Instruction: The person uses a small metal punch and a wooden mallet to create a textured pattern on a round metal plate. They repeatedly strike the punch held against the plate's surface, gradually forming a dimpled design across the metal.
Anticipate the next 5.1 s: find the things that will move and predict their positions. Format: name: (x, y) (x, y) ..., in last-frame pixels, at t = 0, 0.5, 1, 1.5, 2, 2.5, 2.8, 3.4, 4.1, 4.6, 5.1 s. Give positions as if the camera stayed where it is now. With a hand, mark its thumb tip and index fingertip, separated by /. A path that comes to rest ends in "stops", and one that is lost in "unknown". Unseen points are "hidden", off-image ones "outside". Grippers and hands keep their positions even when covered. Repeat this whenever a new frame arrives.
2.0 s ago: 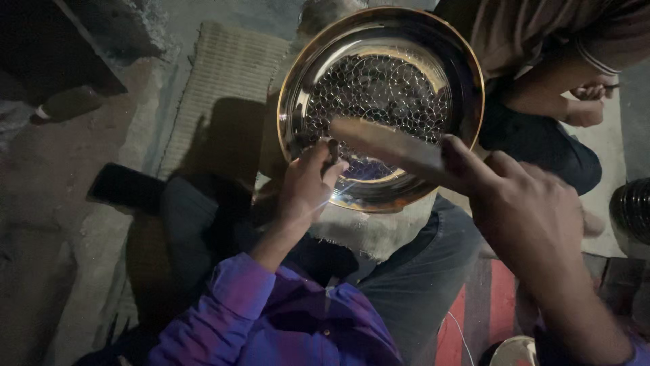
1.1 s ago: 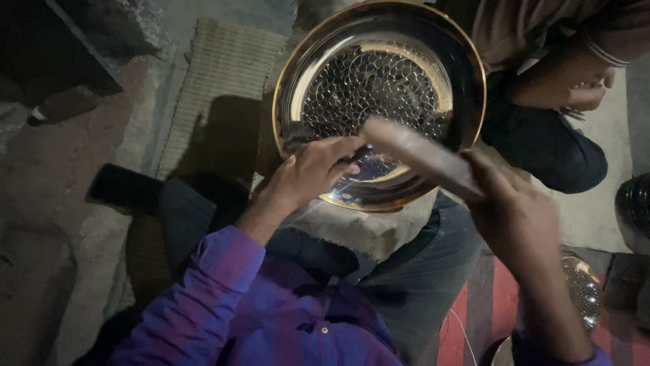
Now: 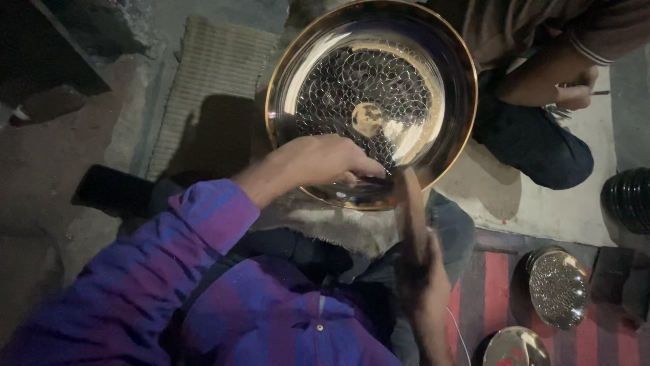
small metal punch: (376, 179) (380, 147) (321, 140) (382, 172) (383, 186) (378, 172) (376, 162) (363, 152) (378, 166) (360, 154) (355, 155)
wooden stick mallet: (414, 234) (436, 240) (491, 142) (443, 244) (454, 256) (423, 227) (469, 207) (444, 198) (463, 220) (430, 216) (433, 176)
left hand: (355, 185)/(388, 172) (366, 158)/(394, 139) (324, 166)/(327, 129) (369, 182)/(396, 173) (366, 189)/(397, 181) (363, 181)/(395, 167) (358, 171)/(381, 151) (360, 169)/(370, 138) (364, 172)/(392, 157) (356, 169)/(365, 146) (361, 171)/(372, 145)
right hand: (403, 261)/(430, 238) (396, 262)/(428, 242) (430, 176)/(478, 159) (398, 270)/(437, 249) (402, 269)/(446, 255) (411, 258)/(442, 233) (431, 235)/(479, 203) (451, 231)/(471, 190) (437, 239)/(474, 210) (431, 248)/(451, 211) (453, 213)/(463, 171)

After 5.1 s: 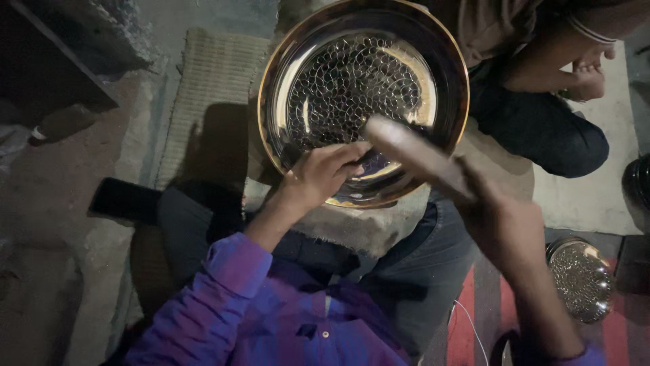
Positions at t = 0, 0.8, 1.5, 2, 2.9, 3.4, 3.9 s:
small metal punch: (357, 155) (339, 155) (342, 157) (370, 159) (357, 126) (349, 130) (383, 152)
wooden stick mallet: (439, 171) (429, 152) (432, 151) (466, 169) (449, 223) (442, 146) (456, 189)
left hand: (365, 169)/(374, 143) (349, 168)/(341, 150) (355, 170)/(343, 146) (368, 173)/(384, 146) (355, 149)/(368, 116) (352, 156)/(351, 124) (361, 165)/(386, 144)
right hand: (462, 207)/(469, 163) (455, 172)/(447, 124) (474, 173)/(459, 133) (465, 206)/(485, 157) (418, 260)/(454, 227) (423, 198)/(453, 161) (436, 224)/(469, 194)

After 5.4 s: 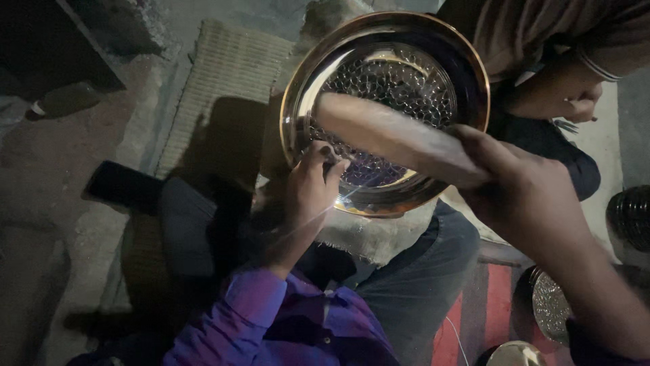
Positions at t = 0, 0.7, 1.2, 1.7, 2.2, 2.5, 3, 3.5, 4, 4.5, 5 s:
small metal punch: (328, 157) (327, 154) (357, 151) (290, 127) (346, 147) (348, 146) (347, 145) (328, 148) (336, 151) (282, 146) (326, 144)
wooden stick mallet: (427, 150) (430, 129) (448, 143) (464, 143) (447, 176) (458, 154) (446, 143) (439, 162) (425, 155) (470, 109) (425, 175)
left hand: (346, 161)/(333, 150) (348, 161)/(331, 146) (358, 165)/(360, 140) (309, 146)/(290, 117) (344, 164)/(349, 138) (347, 164)/(354, 136) (345, 161)/(347, 137) (341, 163)/(323, 135) (342, 166)/(335, 140) (303, 159)/(287, 144) (336, 160)/(323, 130)
right hand: (468, 174)/(450, 131) (445, 154)/(453, 108) (467, 171)/(467, 130) (441, 176)/(473, 152) (446, 206)/(466, 177) (434, 199)/(465, 166) (439, 184)/(451, 141) (472, 174)/(452, 135) (454, 178)/(447, 127) (465, 158)/(495, 117) (418, 215)/(440, 182)

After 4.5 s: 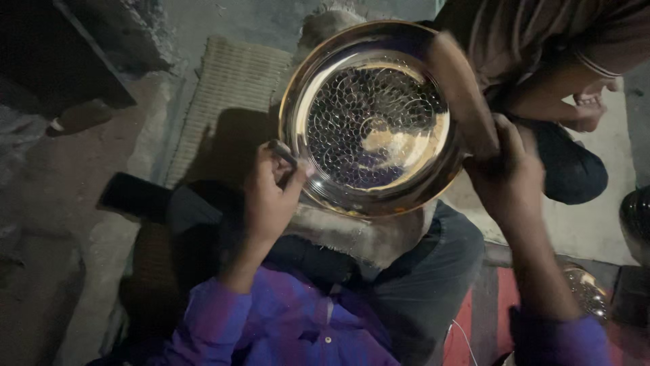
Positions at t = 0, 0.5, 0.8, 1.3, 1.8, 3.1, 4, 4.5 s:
small metal punch: (285, 155) (329, 151) (334, 148) (341, 151) (366, 156) (336, 143) (352, 141) (332, 145)
wooden stick mallet: (470, 112) (428, 179) (432, 167) (431, 153) (453, 183) (428, 222) (447, 127) (419, 136)
left hand: (306, 166)/(290, 152) (340, 166)/(325, 138) (346, 161)/(333, 135) (350, 165)/(341, 151) (360, 168)/(378, 149) (344, 160)/(339, 132) (351, 158)/(350, 132) (346, 155)/(333, 142)
right hand: (468, 161)/(495, 119) (423, 219)/(444, 185) (456, 195)/(454, 156) (458, 173)/(462, 128) (445, 214)/(471, 174) (413, 261)/(438, 225) (450, 168)/(460, 121) (458, 152)/(441, 105)

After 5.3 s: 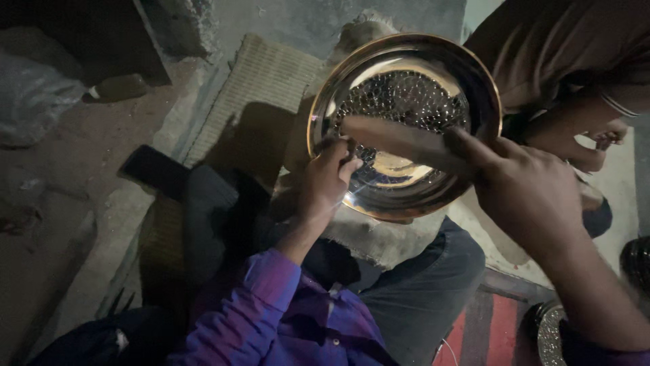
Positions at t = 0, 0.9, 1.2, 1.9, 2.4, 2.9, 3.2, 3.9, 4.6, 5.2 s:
small metal punch: (350, 149) (348, 144) (372, 158) (381, 161) (364, 148) (364, 152) (360, 149) (338, 153) (347, 155) (382, 168)
wooden stick mallet: (435, 150) (443, 219) (437, 223) (442, 219) (447, 190) (446, 160) (446, 153) (429, 156) (431, 151) (449, 199)
left hand: (360, 160)/(350, 141) (354, 166)/(354, 134) (364, 175)/(376, 147) (375, 171)/(396, 148) (365, 166)/(369, 136) (365, 169)/(367, 140) (362, 168)/(362, 140) (353, 168)/(340, 157) (359, 167)/(346, 156) (373, 180)/(394, 155)
right hand: (473, 170)/(454, 128) (440, 258)/(460, 219) (432, 261)/(454, 223) (434, 252)/(464, 223) (452, 228)/(464, 191) (455, 194)/(481, 148) (457, 191)/(468, 145) (476, 180)/(451, 138) (460, 173)/(459, 122) (461, 233)/(475, 192)

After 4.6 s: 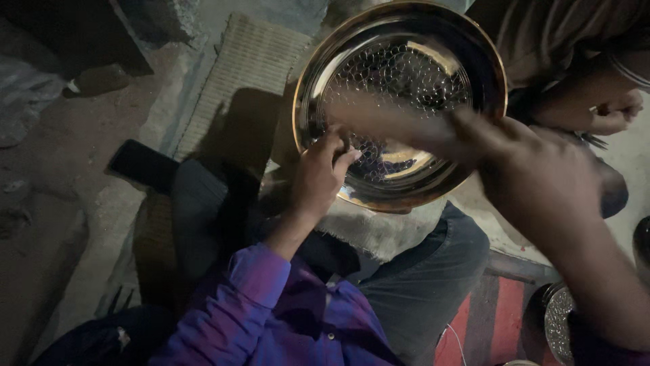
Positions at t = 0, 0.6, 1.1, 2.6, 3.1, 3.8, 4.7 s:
small metal punch: (344, 140) (381, 153) (384, 176) (338, 144) (341, 147) (390, 163) (367, 125)
wooden stick mallet: (432, 132) (453, 182) (424, 219) (440, 139) (433, 121) (501, 190) (469, 189)
left hand: (358, 153)/(344, 141) (372, 165)/(394, 139) (367, 175)/(392, 169) (358, 155)/(342, 133) (356, 159)/(343, 136) (378, 173)/(408, 150) (358, 149)/(371, 116)
right hand: (463, 155)/(461, 100) (465, 217)/(480, 174) (418, 249)/(447, 220) (494, 164)/(461, 121) (474, 159)/(456, 109) (461, 225)/(481, 192) (414, 215)/(454, 200)

